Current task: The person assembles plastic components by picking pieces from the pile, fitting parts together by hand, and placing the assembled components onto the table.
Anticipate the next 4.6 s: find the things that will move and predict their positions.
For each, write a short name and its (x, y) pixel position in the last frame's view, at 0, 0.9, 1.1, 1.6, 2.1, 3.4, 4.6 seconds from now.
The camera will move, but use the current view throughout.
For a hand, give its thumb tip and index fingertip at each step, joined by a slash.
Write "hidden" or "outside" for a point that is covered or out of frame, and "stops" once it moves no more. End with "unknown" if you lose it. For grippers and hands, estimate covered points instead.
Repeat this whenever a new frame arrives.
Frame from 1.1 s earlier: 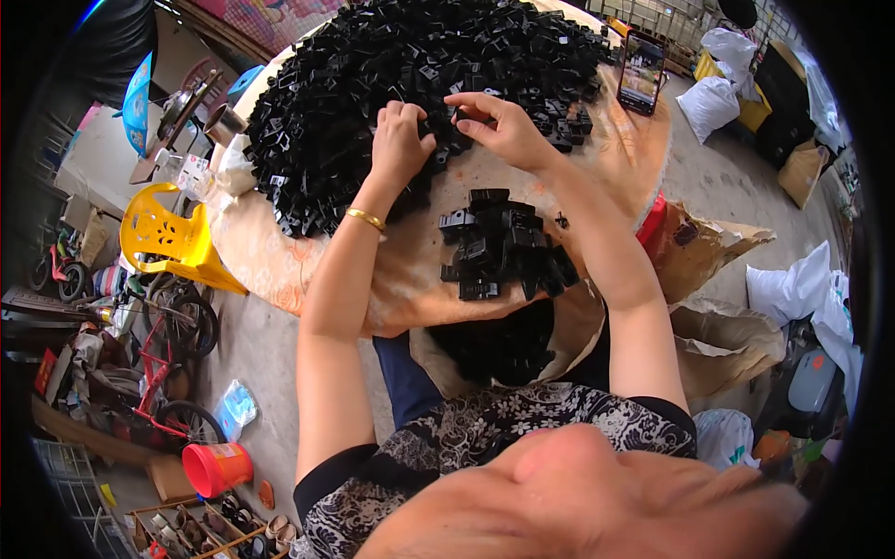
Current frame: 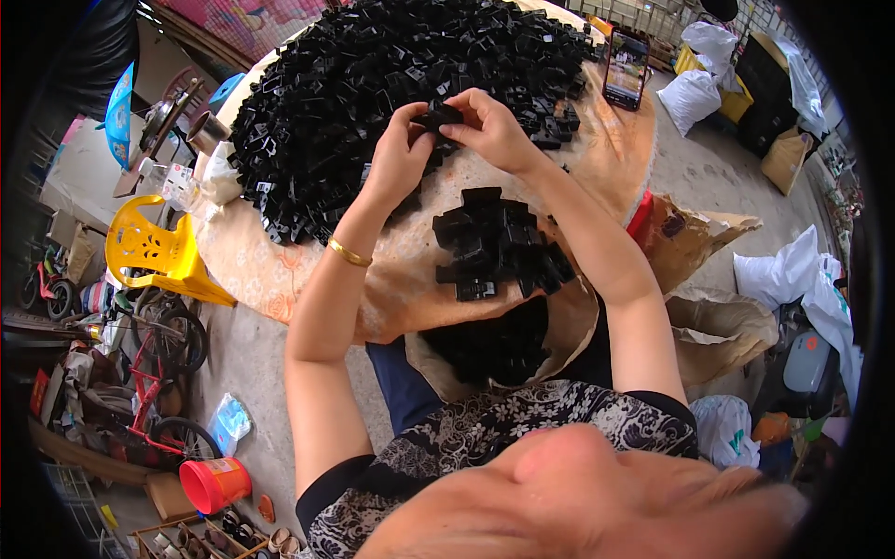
black plastic clip: (436, 119) (426, 139) (438, 122) (436, 122) (428, 145) (439, 155) (482, 174)
left hand: (431, 135)/(424, 107) (423, 139)/(426, 124) (436, 141)/(444, 128) (428, 122)/(429, 108) (428, 122)/(439, 134) (407, 113)/(390, 99) (451, 168)/(460, 142)
right hand: (444, 129)/(445, 111) (436, 152)/(422, 128) (446, 134)/(437, 113) (451, 136)/(444, 115) (458, 139)/(438, 127) (440, 171)/(446, 146) (469, 106)/(466, 84)

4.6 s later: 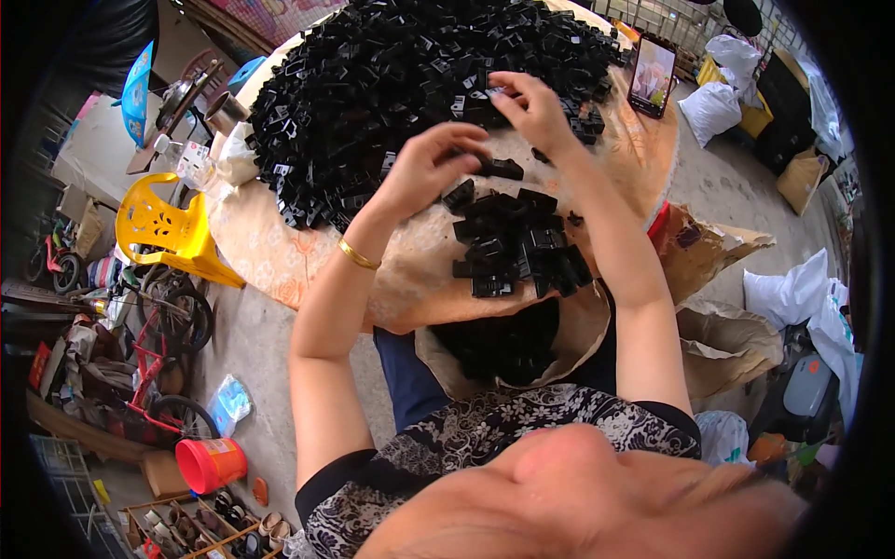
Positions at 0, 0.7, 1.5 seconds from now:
small black plastic insert: (496, 91) (467, 106) (476, 114)
left hand: (473, 161)/(484, 136) (461, 155)/(448, 139) (451, 131)/(447, 126)
right hand: (495, 101)/(492, 79) (478, 114)/(469, 97) (469, 122)/(466, 118)

